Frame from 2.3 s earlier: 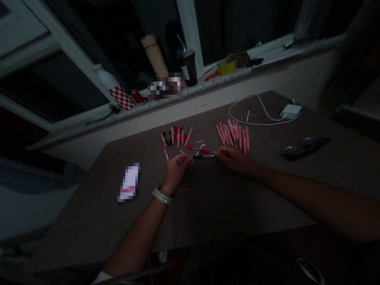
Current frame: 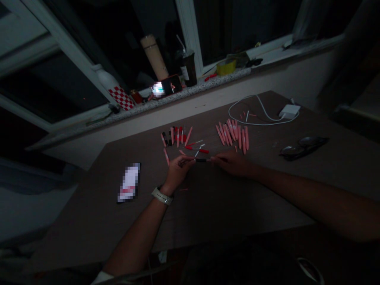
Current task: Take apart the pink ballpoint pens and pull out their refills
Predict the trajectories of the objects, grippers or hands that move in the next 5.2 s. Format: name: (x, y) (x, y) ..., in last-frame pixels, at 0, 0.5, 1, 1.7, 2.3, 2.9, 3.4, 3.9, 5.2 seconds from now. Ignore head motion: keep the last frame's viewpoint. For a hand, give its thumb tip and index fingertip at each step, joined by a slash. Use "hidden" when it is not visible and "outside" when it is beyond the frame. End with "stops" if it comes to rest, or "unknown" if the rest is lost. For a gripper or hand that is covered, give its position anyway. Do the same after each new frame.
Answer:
left hand: (196, 162)/(194, 160) (198, 162)/(196, 160) (198, 163)/(196, 160) (198, 164)/(196, 160) (198, 162)/(197, 160) (198, 162)/(197, 167) (198, 162)/(197, 171) (198, 161)/(198, 169) (198, 163)/(200, 161)

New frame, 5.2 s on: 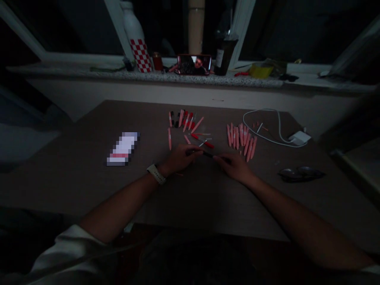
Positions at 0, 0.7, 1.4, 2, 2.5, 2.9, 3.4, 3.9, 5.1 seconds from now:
pen with black grip: (207, 154) (208, 155) (207, 153) (207, 152) (207, 155) (205, 151) (203, 148) (203, 148) (201, 145)
red pen cap: (223, 160) (222, 161) (223, 159) (222, 158) (224, 160) (224, 158) (229, 153) (228, 150) (223, 150)
left hand: (202, 153)/(204, 152) (202, 153)/(203, 154) (201, 151)/(203, 149) (200, 151)/(202, 149) (202, 154)/(203, 153) (199, 150)/(200, 149) (198, 148)/(199, 146) (198, 148)/(198, 147) (196, 145)/(196, 145)
right hand: (214, 158)/(216, 165) (214, 160)/(212, 162) (214, 159)/(214, 160) (214, 158)/(213, 158) (214, 160)/(212, 159) (214, 158)/(214, 153) (221, 150)/(221, 156) (224, 147)/(224, 154) (225, 145)/(223, 158)

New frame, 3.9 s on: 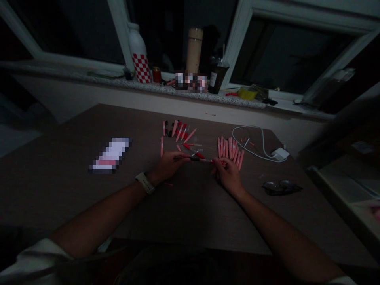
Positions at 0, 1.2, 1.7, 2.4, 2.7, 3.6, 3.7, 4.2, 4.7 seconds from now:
pen with black grip: (195, 159) (193, 156) (192, 157) (191, 155) (191, 154) (193, 160) (193, 159) (182, 133) (183, 134)
red pen cap: (218, 162) (213, 162) (210, 161) (207, 162) (209, 158) (208, 162) (208, 161) (197, 134) (190, 126)
left hand: (189, 159)/(190, 158) (188, 156)/(188, 155) (187, 156)/(187, 155) (187, 154)/(186, 153) (187, 152)/(185, 155) (188, 160)/(188, 159) (189, 161)/(189, 158) (179, 131)/(177, 131) (184, 131)/(180, 133)
right hand: (214, 159)/(214, 166) (215, 158)/(213, 170) (214, 159)/(212, 170) (213, 158)/(210, 168) (211, 160)/(209, 160) (216, 153)/(211, 168) (217, 153)/(211, 168) (214, 153)/(209, 160) (213, 154)/(209, 161)

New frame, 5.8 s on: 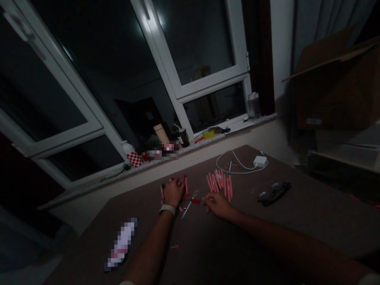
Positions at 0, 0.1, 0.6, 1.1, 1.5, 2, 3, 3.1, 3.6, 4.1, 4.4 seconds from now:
pink ballpoint pen: (209, 183) (209, 183) (208, 181) (206, 182) (199, 192) (198, 203) stops
left hand: (183, 183)/(181, 183) (188, 180)/(186, 181) (209, 186)/(208, 190) (208, 185)/(204, 192) (193, 204)/(193, 206) (190, 209)/(191, 208) (184, 206)/(185, 217) (183, 205)/(183, 218) (186, 207)/(187, 213) (185, 205)/(187, 210) (183, 203)/(187, 215)
right hand: (203, 199)/(204, 206) (203, 200)/(204, 206) (203, 207)/(205, 212) (203, 207)/(205, 212) (199, 203)/(200, 201) (201, 197)/(206, 204) (201, 200)/(203, 204) (200, 202)/(203, 205) (202, 196)/(207, 208) stops

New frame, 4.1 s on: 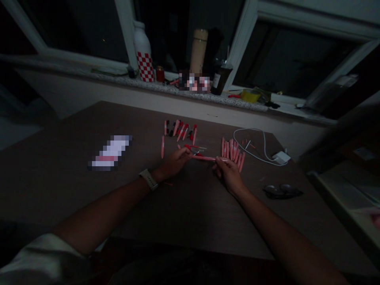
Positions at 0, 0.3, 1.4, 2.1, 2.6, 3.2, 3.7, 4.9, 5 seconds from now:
pink ballpoint pen: (208, 159) (207, 159) (210, 158) (214, 156) (218, 160) (215, 163) (215, 163) (218, 162) (219, 162)
pink pen barrel: hidden hidden hidden hidden (184, 154) (185, 154) (190, 153) (196, 164) (196, 164)
thin white pen refill: hidden hidden hidden hidden (197, 163) (203, 173) stops
left hand: (193, 154)/(191, 159) (191, 151)/(188, 163) (192, 151)/(190, 162) (192, 153)/(191, 153) (188, 153)/(189, 156) (185, 151)/(186, 153) (190, 153)/(189, 153) (185, 155)/(186, 154) (185, 154)/(186, 155)
right hand: (218, 157)/(214, 167) (217, 158)/(214, 165) (217, 159)/(213, 159) (223, 154)/(219, 162) (225, 157)/(222, 162) (220, 159)/(219, 161) stops

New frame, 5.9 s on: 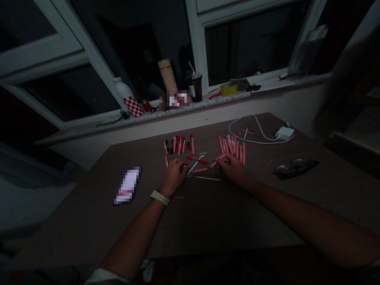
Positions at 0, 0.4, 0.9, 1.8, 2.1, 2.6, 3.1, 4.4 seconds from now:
pink ballpoint pen: (216, 162) (215, 161) (215, 160) (216, 160) (217, 160) (220, 158) (221, 156) (212, 175)
thin white pen refill: (207, 178) (207, 178) (207, 178) (205, 169) (201, 161) (201, 161) (200, 159) (202, 171)
left hand: (188, 166)/(189, 165) (187, 162)/(188, 159) (193, 168)/(193, 167) (195, 170)/(195, 170) (191, 166)/(192, 166) (190, 165)/(191, 165) (189, 164)/(190, 164) (201, 172)/(199, 169)
right hand: (215, 158)/(219, 163) (216, 160)/(217, 161) (216, 160)/(217, 160) (214, 161)/(216, 161) (216, 160)/(217, 161) (218, 157)/(219, 158) (220, 156)/(221, 157) (209, 178)/(202, 173)

